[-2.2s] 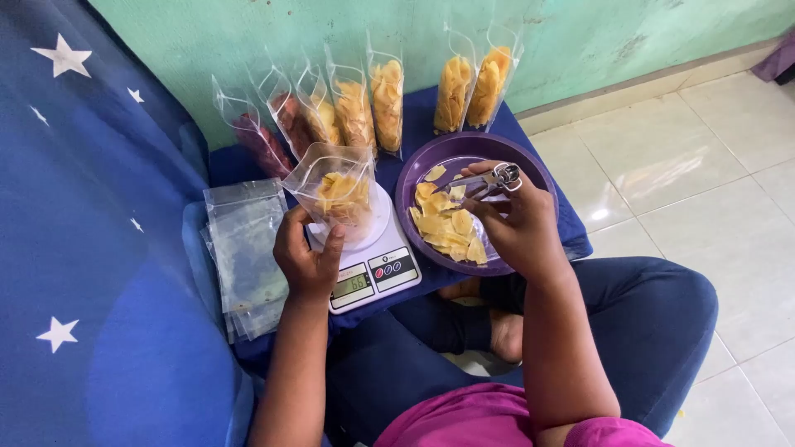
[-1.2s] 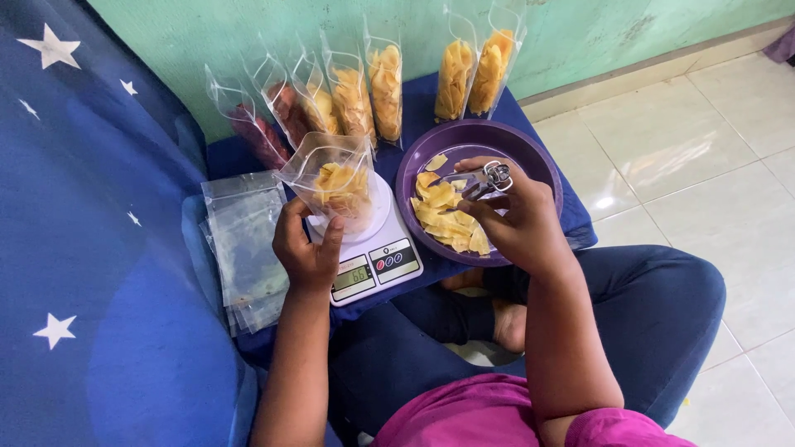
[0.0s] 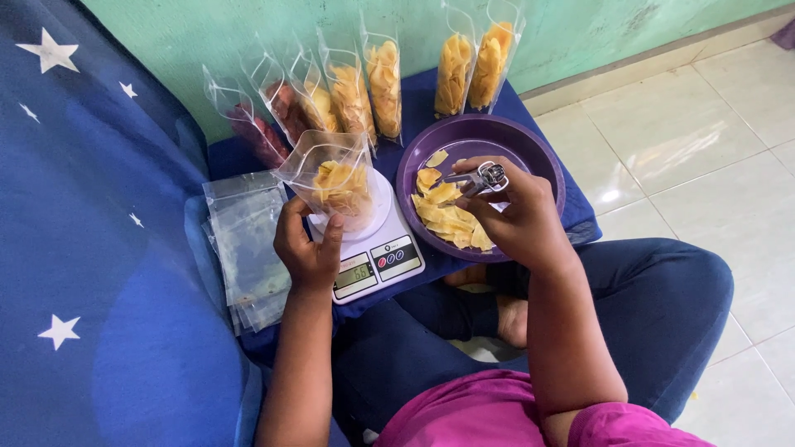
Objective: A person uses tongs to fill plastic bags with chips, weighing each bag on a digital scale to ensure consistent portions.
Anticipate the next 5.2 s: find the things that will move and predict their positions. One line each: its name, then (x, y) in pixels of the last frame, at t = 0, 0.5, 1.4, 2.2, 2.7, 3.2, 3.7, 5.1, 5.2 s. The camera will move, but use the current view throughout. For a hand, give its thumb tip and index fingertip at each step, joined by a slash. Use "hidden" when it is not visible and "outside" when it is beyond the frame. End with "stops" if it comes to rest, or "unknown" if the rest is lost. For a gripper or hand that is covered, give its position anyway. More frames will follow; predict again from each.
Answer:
metal tongs: (473, 180) (478, 178) (481, 178) (470, 187) (465, 193) (467, 193) (474, 185) (505, 158) (501, 161)
right hand: (456, 197)/(461, 169) (462, 191)/(465, 161) (464, 189)/(470, 153) (454, 201)/(456, 174) (447, 208)/(451, 185) (449, 208)/(454, 190) (451, 198)/(465, 179) (487, 164)/(516, 145) (478, 168)/(505, 146)

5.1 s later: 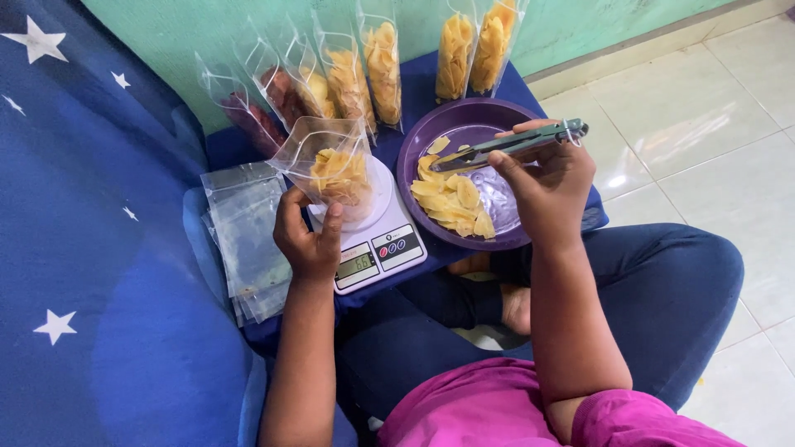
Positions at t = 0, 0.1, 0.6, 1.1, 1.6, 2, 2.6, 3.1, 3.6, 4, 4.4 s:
metal tongs: (507, 147) (502, 149) (482, 172) (479, 181) (483, 172) (482, 166) (482, 165) (498, 158) (528, 165) (523, 201) (481, 232)
clear plastic bag of yellow chips: (329, 170) (330, 170) (329, 171) (330, 171) (330, 171) (331, 170) (332, 170) (332, 173) (335, 171) (342, 172) (351, 186)
yellow chip: hidden hidden hidden hidden hidden hidden hidden (416, 153) (403, 137) (355, 162) (347, 193)
left hand: (340, 207)/(316, 187) (341, 208)/(315, 188) (342, 209)/(315, 188) (342, 209)/(317, 188) (341, 207)/(316, 188) (342, 206)/(317, 187) (344, 207)/(318, 187) (343, 209)/(318, 189) (359, 205)/(319, 189) (355, 205)/(318, 192) (350, 205)/(317, 183)
right hand: (489, 152)/(518, 133) (479, 156)/(507, 133) (462, 187)/(471, 152) (462, 198)/(462, 171) (462, 186)/(469, 164) (460, 179)/(470, 158) (458, 175)/(468, 156) (474, 162)/(503, 145) (512, 186)/(572, 159) (510, 232)/(590, 198) (459, 256)/(505, 228)

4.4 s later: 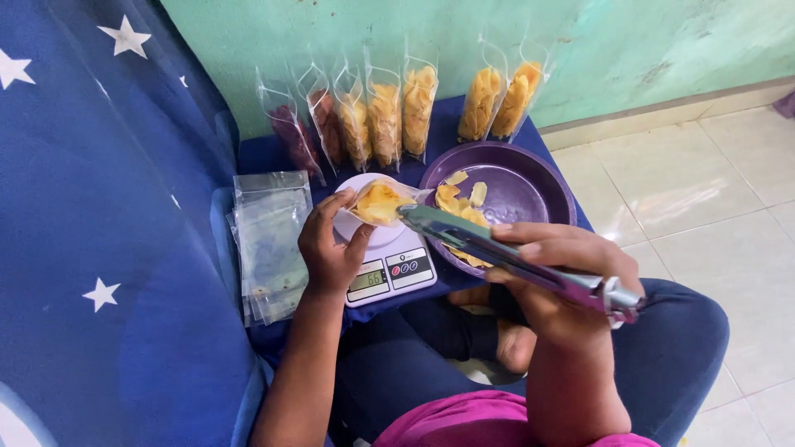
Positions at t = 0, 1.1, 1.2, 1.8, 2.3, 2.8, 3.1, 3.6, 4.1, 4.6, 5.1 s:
metal tongs: (512, 257) (542, 243) (552, 238) (550, 232) (521, 207) (515, 213) (514, 200) (519, 164) (548, 164) (546, 163) (514, 168)
clear plastic bag of yellow chips: (379, 202) (371, 193) (366, 184) (368, 184) (365, 183) (362, 184) (362, 185) (362, 185) (364, 192) stops
left hand: (375, 220)/(348, 196) (378, 217)/(343, 201) (377, 218)/(345, 202) (376, 219)/(345, 205) (379, 222)/(340, 196) (369, 223)/(332, 194) (374, 224)/(341, 197) (386, 224)/(349, 205) (394, 223)/(364, 206) (393, 224)/(368, 203) (388, 225)/(363, 206)
right hand: (488, 278)/(535, 256) (521, 287)/(586, 250) (526, 280)/(609, 240) (524, 285)/(604, 230) (493, 235)/(528, 175) (501, 228)/(508, 196) (486, 215)/(497, 185) (496, 185)/(505, 144) (531, 180)/(537, 144) (529, 173)/(535, 146) (506, 176)/(512, 158)

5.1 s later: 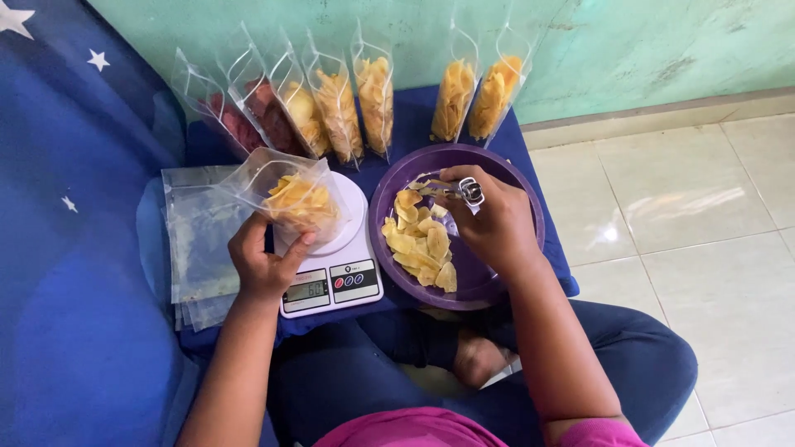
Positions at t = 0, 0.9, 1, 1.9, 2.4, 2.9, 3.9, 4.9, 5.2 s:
metal tongs: (447, 190) (456, 183) (454, 184) (448, 209) (472, 246) (394, 240) (458, 213) (508, 183) (503, 188)
small pale yellow chip: hidden hidden hidden (400, 188) (352, 180) (269, 199) hidden hidden hidden
left hand: (315, 236)/(289, 213) (315, 236)/(286, 212) (313, 237)/(287, 214) (313, 236)/(288, 217) (315, 236)/(286, 217) (318, 239)/(289, 219) (310, 237)/(290, 209) (263, 208)/(263, 201) (269, 208)/(265, 197)
right hand: (440, 198)/(444, 179) (446, 190)/(449, 169) (442, 192)/(446, 172) (437, 212)/(447, 202) (460, 267)/(515, 259) (378, 270)/(427, 243) (431, 248)/(490, 180) (494, 208)/(517, 160) (484, 220)/(508, 160)

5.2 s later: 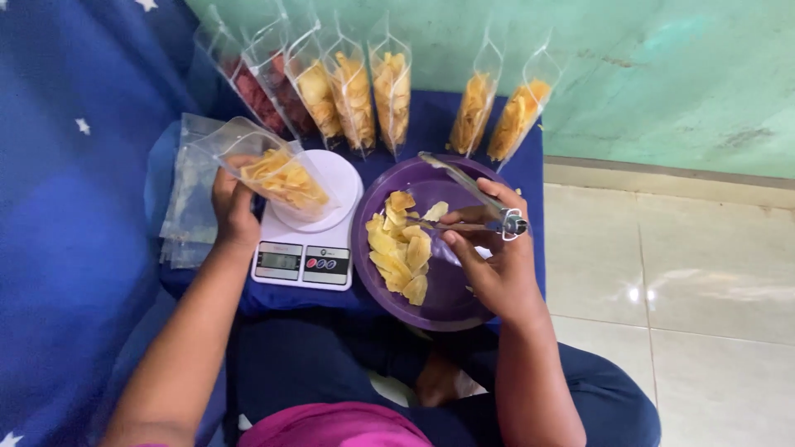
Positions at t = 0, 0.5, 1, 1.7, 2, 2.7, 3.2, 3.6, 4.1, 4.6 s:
metal tongs: (472, 209) (447, 195) (421, 211) (431, 231) (425, 231) (419, 235) (425, 234) (432, 239) (432, 250) (449, 243)
right hand: (446, 236)/(484, 182) (430, 221)/(454, 162) (413, 226)/(426, 191) (423, 243)/(437, 222) (417, 238)/(426, 221) (418, 241)/(421, 232) (426, 236)/(426, 233) (425, 244)/(438, 237) (423, 259)/(438, 242) (440, 255)/(453, 230)

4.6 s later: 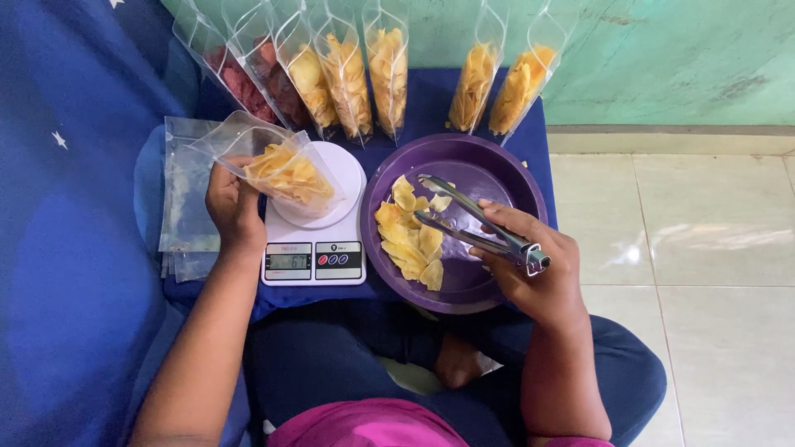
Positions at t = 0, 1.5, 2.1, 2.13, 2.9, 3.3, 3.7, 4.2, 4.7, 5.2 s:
metal tongs: (479, 228) (453, 236) (463, 233) (463, 233) (472, 229) (466, 236) (467, 236) (471, 234) (472, 250) (463, 243)
right hand: (471, 241)/(484, 214) (459, 239)/(448, 236) (467, 236)/(463, 234) (468, 236)/(464, 233) (459, 244)/(481, 219) (454, 252)/(472, 221) (454, 253)/(472, 221) (458, 252)/(479, 220) (453, 268)/(469, 235) (445, 256)/(464, 225)

